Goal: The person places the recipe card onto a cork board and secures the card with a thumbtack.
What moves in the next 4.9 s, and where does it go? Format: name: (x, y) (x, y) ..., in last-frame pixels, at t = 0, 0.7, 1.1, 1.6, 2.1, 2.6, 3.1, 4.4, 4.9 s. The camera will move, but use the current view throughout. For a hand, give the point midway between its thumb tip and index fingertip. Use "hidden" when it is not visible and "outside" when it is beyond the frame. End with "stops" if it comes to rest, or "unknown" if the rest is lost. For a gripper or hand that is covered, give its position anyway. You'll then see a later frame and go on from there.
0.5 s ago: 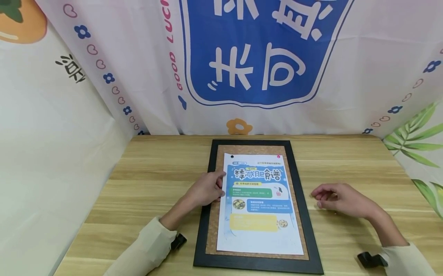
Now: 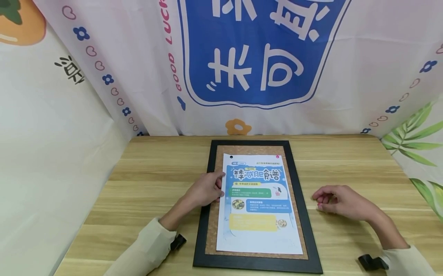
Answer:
pink thumbtack: (318, 205) (319, 204) (316, 203) (306, 201) (300, 200) (290, 202) (274, 207) (240, 225) (231, 234)
right hand: (307, 204) (310, 204) (308, 203) (299, 200) (292, 199) (281, 202) (266, 208) (232, 224) (224, 233)

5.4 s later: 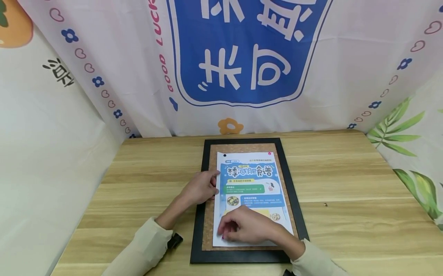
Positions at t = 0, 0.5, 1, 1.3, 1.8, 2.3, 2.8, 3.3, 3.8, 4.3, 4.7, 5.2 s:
right hand: (215, 237) (214, 239) (214, 239) (214, 238) (214, 236) (213, 239) (214, 237) (213, 237) (213, 237) (213, 237) (213, 237) (224, 232)

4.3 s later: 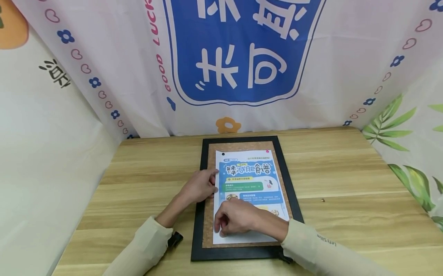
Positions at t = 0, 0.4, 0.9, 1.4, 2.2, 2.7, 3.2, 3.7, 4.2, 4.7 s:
right hand: (213, 235) (213, 234) (224, 229) (235, 227) (250, 223) (261, 221) (277, 214) (295, 208) (307, 205) (316, 200)

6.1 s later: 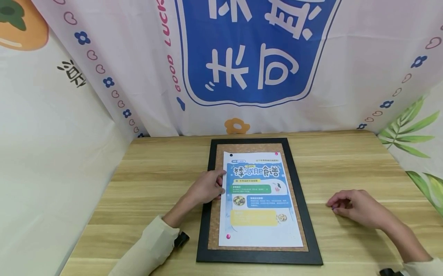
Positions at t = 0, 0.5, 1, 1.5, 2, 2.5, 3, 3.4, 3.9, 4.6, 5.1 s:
gold metal thumbtack: (333, 208) hidden hidden hidden hidden hidden hidden hidden hidden (290, 238) (289, 237)
right hand: (324, 209) (320, 209) (312, 211) (305, 214) (299, 217) (293, 222) (288, 228) (285, 233) (282, 236) (279, 237) (278, 236)

